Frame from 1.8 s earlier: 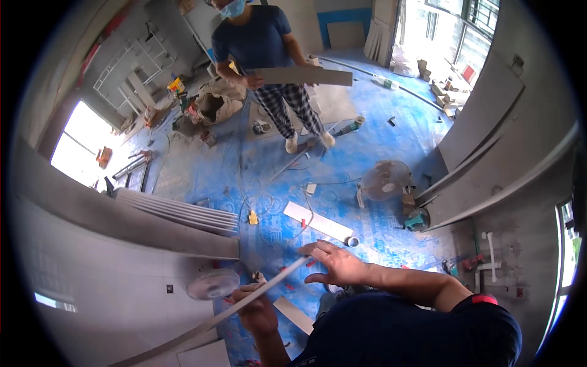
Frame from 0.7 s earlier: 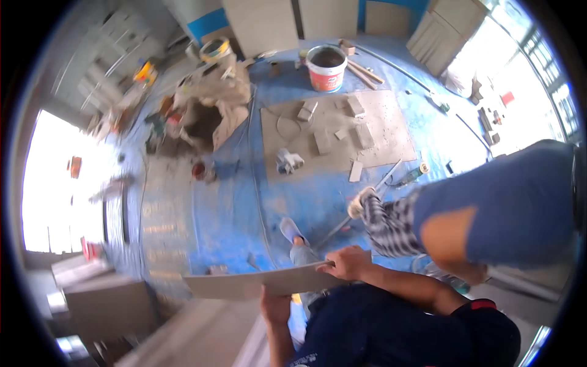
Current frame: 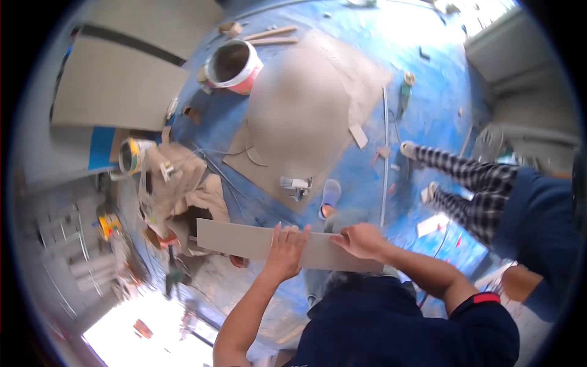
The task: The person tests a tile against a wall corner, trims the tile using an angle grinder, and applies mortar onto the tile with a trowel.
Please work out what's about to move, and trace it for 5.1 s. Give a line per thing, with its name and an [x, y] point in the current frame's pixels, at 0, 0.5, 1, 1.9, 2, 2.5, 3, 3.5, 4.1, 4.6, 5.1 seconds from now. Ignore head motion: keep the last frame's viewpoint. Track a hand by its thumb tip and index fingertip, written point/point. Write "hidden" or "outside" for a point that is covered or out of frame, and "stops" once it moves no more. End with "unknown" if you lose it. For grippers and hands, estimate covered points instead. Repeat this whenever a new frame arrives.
long grey tile strip: [280, 247] [273, 128] [299, 121] [300, 122] [298, 123] [285, 120] [298, 125] stops
handheld circular tile saw: [295, 187] [295, 187] [300, 175] [352, 169] [352, 161] [346, 184] [358, 201] [342, 159] [340, 149] [339, 141] [337, 140]
left hand: [301, 256]/[306, 224] [264, 138]/[277, 116] [292, 123]/[305, 115] [295, 125]/[306, 116] [293, 125]/[304, 116] [286, 124]/[296, 116] [291, 126]/[302, 119] stops
right hand: [334, 234]/[347, 237] [343, 170]/[339, 174] [308, 177]/[305, 177] [344, 165]/[346, 165] [344, 160]/[345, 160] [341, 180]/[341, 181] [356, 196]/[355, 196] [337, 156]/[338, 155] unknown

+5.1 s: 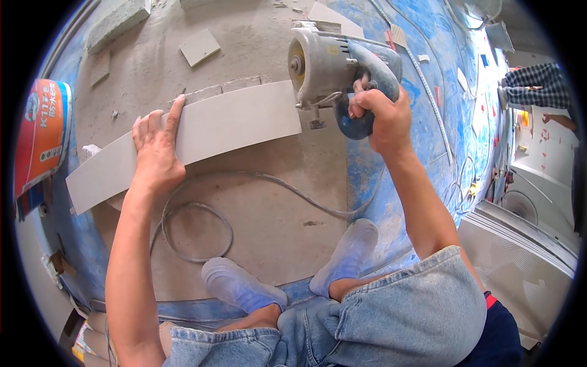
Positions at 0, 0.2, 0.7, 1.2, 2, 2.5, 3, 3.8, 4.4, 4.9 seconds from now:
long grey tile strip: [187, 135] [187, 136] [184, 136] [181, 139] [176, 142] [170, 146] [167, 150] [163, 154] stops
handheld circular tile saw: [342, 75] [342, 76] [340, 76] [334, 76] [327, 78] [323, 79] [322, 86] [319, 93] [318, 101] [323, 106]
left hand: [166, 155]/[181, 97] [167, 155]/[181, 99] [165, 156]/[179, 99] [164, 158]/[178, 100] [162, 159]/[175, 103] [160, 163]/[172, 106] [160, 164]/[170, 107] [160, 168]/[166, 111] stops

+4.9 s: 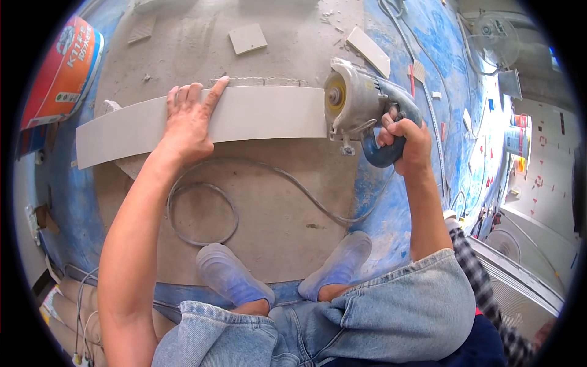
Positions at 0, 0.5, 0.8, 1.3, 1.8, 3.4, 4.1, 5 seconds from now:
long grey tile strip: [206, 117] [205, 118] [205, 118] [205, 118] [206, 118] [184, 67] [110, 47] outside
handheld circular tile saw: [370, 108] [368, 110] [370, 114] [368, 118] [369, 122] [413, 159] [204, 96] [296, 40]
right hand: [393, 125]/[394, 117] [394, 127]/[391, 118] [393, 130]/[394, 124] [392, 135]/[390, 125] [394, 140]/[394, 132] [470, 164]/[463, 153] [143, 112]/[157, 99] outside

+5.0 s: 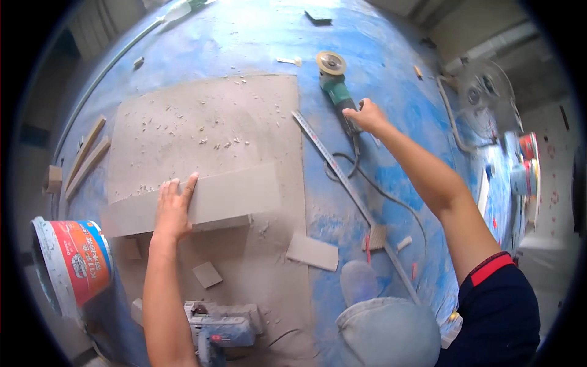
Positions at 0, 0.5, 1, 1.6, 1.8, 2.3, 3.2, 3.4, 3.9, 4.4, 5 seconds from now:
long grey tile strip: [194, 199] [196, 221] [196, 220] [196, 220] [196, 220] [196, 220] [198, 225] [197, 231] [188, 234] [190, 236] [192, 238]
green angle grinder: [338, 90] [347, 79] [398, 146] [403, 259] [419, 226] [419, 233] [383, 264] [380, 282] [328, 352] [320, 336] [313, 339]
left hand: [182, 218]/[193, 175] [196, 222]/[202, 179] [408, 205]/[384, 175] [400, 261]/[383, 228] [409, 244]/[386, 210] [399, 248]/[397, 221] [246, 242]/[255, 235] [234, 258]/[243, 241] [212, 291]/[218, 270] unknown
right hand: [345, 112]/[360, 107] [341, 95]/[348, 96] [373, 150]/[379, 132] [394, 206]/[385, 185] [398, 193]/[398, 168] [407, 180]/[397, 174] [381, 255]/[376, 231] [380, 269]/[374, 241] [347, 310]/[338, 287] [337, 296]/[330, 271] [339, 298]/[329, 271]

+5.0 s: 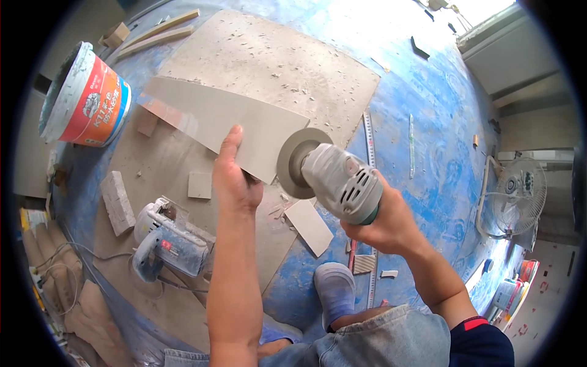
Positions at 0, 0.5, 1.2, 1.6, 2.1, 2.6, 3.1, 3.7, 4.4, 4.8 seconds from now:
green angle grinder: [339, 182] [333, 188] [336, 185] [332, 189] [331, 193] [330, 191] [347, 171] [345, 169] [330, 194] [330, 190]
left hand: [234, 128]/[251, 120] [234, 131]/[253, 122] [234, 130]/[249, 123] [235, 134]/[250, 127] [232, 135]/[247, 127] [233, 134]/[250, 127] [235, 130]/[251, 123] [232, 136]/[246, 128] [232, 136]/[248, 129] [226, 139]/[241, 132]
right hand: [351, 215]/[357, 181] [345, 223]/[352, 190] [345, 221]/[351, 184] [344, 223]/[351, 188] [346, 224]/[351, 189] [343, 225]/[348, 187] [351, 209]/[358, 173] [349, 206]/[355, 170] [340, 227]/[349, 192] [336, 226]/[345, 192]

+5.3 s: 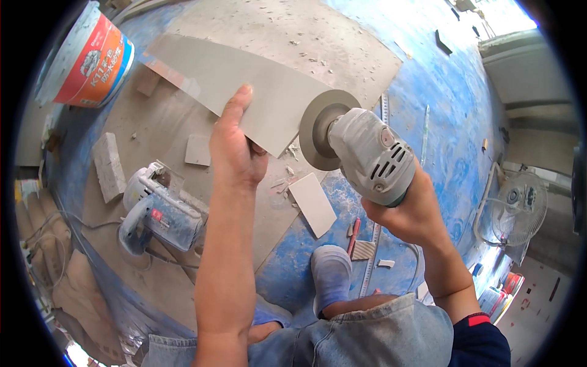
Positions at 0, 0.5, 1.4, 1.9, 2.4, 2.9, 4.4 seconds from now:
long grey tile strip: [237, 83] [233, 84] [235, 79] [227, 69] [222, 67] [215, 64] [210, 68]
green angle grinder: [367, 154] [359, 157] [366, 147] [368, 139] [355, 147] [340, 159] [339, 168]
left hand: [241, 91]/[258, 86] [234, 92]/[250, 84] [237, 86]/[254, 78] [220, 77]/[244, 69] [216, 75]/[239, 63] [209, 73]/[233, 61] [211, 76]/[244, 67]
right hand: [367, 198]/[380, 159] [362, 204]/[375, 163] [368, 189]/[381, 147] [360, 189]/[375, 147] [347, 201]/[367, 158] [337, 208]/[361, 161] [357, 217]/[375, 171]

